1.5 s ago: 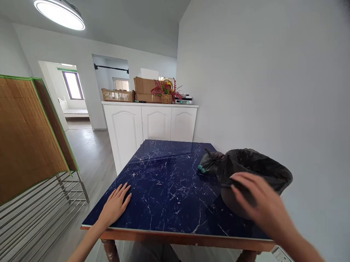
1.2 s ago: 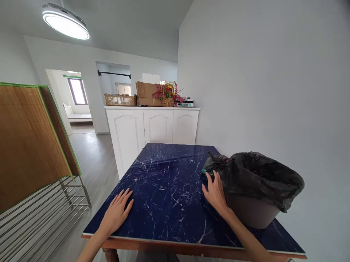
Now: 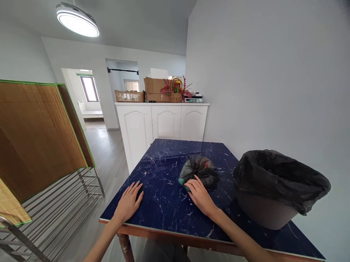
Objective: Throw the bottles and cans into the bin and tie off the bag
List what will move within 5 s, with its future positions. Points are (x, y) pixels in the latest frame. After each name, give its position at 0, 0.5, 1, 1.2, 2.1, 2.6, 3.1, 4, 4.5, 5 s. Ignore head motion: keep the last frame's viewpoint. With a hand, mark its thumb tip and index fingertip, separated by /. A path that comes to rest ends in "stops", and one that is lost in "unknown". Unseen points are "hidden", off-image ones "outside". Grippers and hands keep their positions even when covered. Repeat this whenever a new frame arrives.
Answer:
loose black plastic bag: (199, 172) (193, 179) (191, 177) (187, 178) (185, 181) (178, 178) (177, 182) (178, 191) (183, 198) (185, 199)
clear bottle with teal cap: hidden hidden hidden hidden hidden hidden hidden (176, 203) (180, 200) (166, 192)
left hand: (142, 194)/(143, 185) (153, 193)/(155, 187) (183, 180)/(184, 173) (180, 177)/(182, 176) (170, 169)/(171, 167) (160, 166)/(159, 158) (171, 192)/(164, 197) (162, 209)/(159, 211) (171, 207)/(169, 202) (154, 183)/(152, 179)
right hand: (191, 191)/(183, 186) (212, 182)/(213, 173) (206, 179)/(204, 170) (194, 173)/(189, 170) (196, 167)/(196, 166) (191, 178)/(185, 170) (188, 190)/(194, 192) (188, 215)/(180, 189) (199, 202)/(194, 187) (205, 204)/(206, 187)

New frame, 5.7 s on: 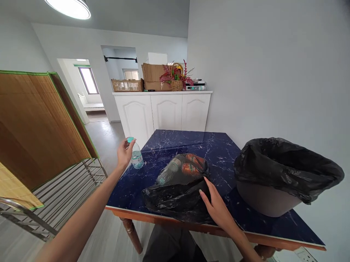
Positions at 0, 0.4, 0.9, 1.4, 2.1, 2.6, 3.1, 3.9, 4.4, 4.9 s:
loose black plastic bag: (180, 189) (179, 189) (179, 186) (181, 182) (180, 182) (178, 182) (178, 182) (191, 180) (194, 181) (187, 180)
clear bottle with teal cap: (136, 154) (139, 153) (145, 150) stops
clear bottle with teal cap: hidden hidden hidden (164, 179) (145, 161) (126, 159) (134, 157) stops
orange soda can: hidden hidden hidden hidden (194, 173) (194, 173) (194, 173) (194, 167) (187, 165) (125, 173)
left hand: (135, 140)/(133, 139) (142, 142)/(137, 139) (175, 204)/(181, 194) (168, 179)/(162, 171) (136, 148)/(133, 145) (124, 146)/(121, 146) (134, 142)/(130, 142) (188, 174)/(193, 164) (184, 175)/(181, 159) (130, 173)/(119, 164)

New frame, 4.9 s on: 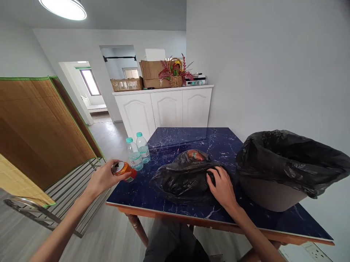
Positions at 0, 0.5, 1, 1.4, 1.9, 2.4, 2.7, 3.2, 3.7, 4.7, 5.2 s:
loose black plastic bag: (187, 177) (187, 178) (191, 176) (194, 167) (194, 177) (191, 180) (191, 180) (191, 180) (190, 182) (190, 210) (189, 209)
orange soda can: (196, 156) (196, 156) (196, 156) (198, 162) (201, 169) (181, 181) (142, 187) (118, 184) (119, 180) stops
left hand: (131, 171)/(121, 163) (134, 167)/(124, 162) (140, 175)/(137, 167) (190, 184)/(192, 174) (174, 167)/(176, 157) (182, 184)/(173, 167) (145, 188)/(138, 175) (125, 178)/(115, 174) (139, 184)/(132, 174) (158, 158)/(161, 159) (182, 177)/(184, 168)
right hand: (209, 176)/(207, 171) (204, 172)/(198, 165) (201, 163)/(199, 162) (197, 160)/(198, 154) (203, 177)/(199, 160) (185, 197)/(183, 169) (188, 193)/(184, 176) (202, 193)/(196, 182) (203, 196)/(195, 185) (197, 188)/(193, 180) unknown

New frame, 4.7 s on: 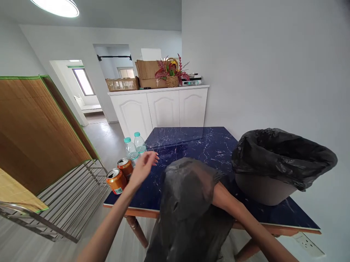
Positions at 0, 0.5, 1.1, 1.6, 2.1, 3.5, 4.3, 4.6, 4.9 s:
loose black plastic bag: (189, 207) (187, 207) (179, 200) (179, 196) (177, 193) (174, 189) (178, 188) (193, 187) (184, 184)
left hand: (156, 158)/(159, 159) (180, 177)/(182, 167) (172, 158)/(169, 154) (153, 163)/(150, 163) (151, 190)/(153, 180) (151, 211)/(155, 190) (156, 184)/(158, 173) (168, 192)/(173, 179) (160, 198)/(166, 183)

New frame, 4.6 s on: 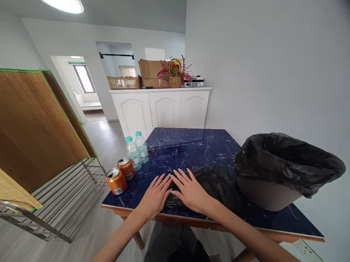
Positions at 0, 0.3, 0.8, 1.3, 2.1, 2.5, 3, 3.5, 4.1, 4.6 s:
loose black plastic bag: (200, 189) (188, 186) (189, 193) (191, 192) (191, 196) (187, 191) (189, 189) (195, 181) (220, 159) (227, 158)
left hand: (170, 193)/(175, 179) (161, 199)/(167, 184) (143, 209)/(157, 204) (187, 206)/(194, 188) (175, 220)/(180, 200) (180, 185)/(181, 172) (182, 192)/(188, 178) (163, 192)/(166, 181) (163, 192)/(165, 184) (163, 192)/(164, 186)
right hand: (173, 193)/(170, 177) (200, 175)/(198, 167) (166, 239)/(168, 187) (199, 185)/(212, 169) (199, 218)/(186, 207) (197, 197)/(193, 181) (193, 185)/(193, 174) (189, 205)/(191, 190) (209, 170)/(217, 165) (211, 166)/(217, 159)

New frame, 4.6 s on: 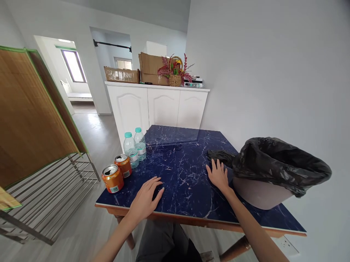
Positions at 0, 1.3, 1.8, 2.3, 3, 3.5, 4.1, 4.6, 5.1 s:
mauve bin with black liner: (275, 172) (201, 170) (197, 165) stops
clear bottle with teal cap: (140, 145) (140, 145) (140, 145) (140, 145) (140, 145) (140, 145) (139, 148) (153, 128) (187, 141)
left hand: (163, 191)/(163, 184) (162, 215)/(156, 189) (164, 216)/(156, 189) (164, 213)/(156, 189) (163, 214)/(156, 190) (164, 214)/(157, 191) (144, 130)/(142, 126) (154, 113)/(153, 108) (199, 137)/(200, 130)
right hand: (208, 166)/(214, 160) (213, 168)/(207, 165) (218, 199)/(221, 184) (217, 198)/(218, 186) (216, 197)/(217, 186) (216, 198)/(217, 186) (214, 196)/(216, 184) stops

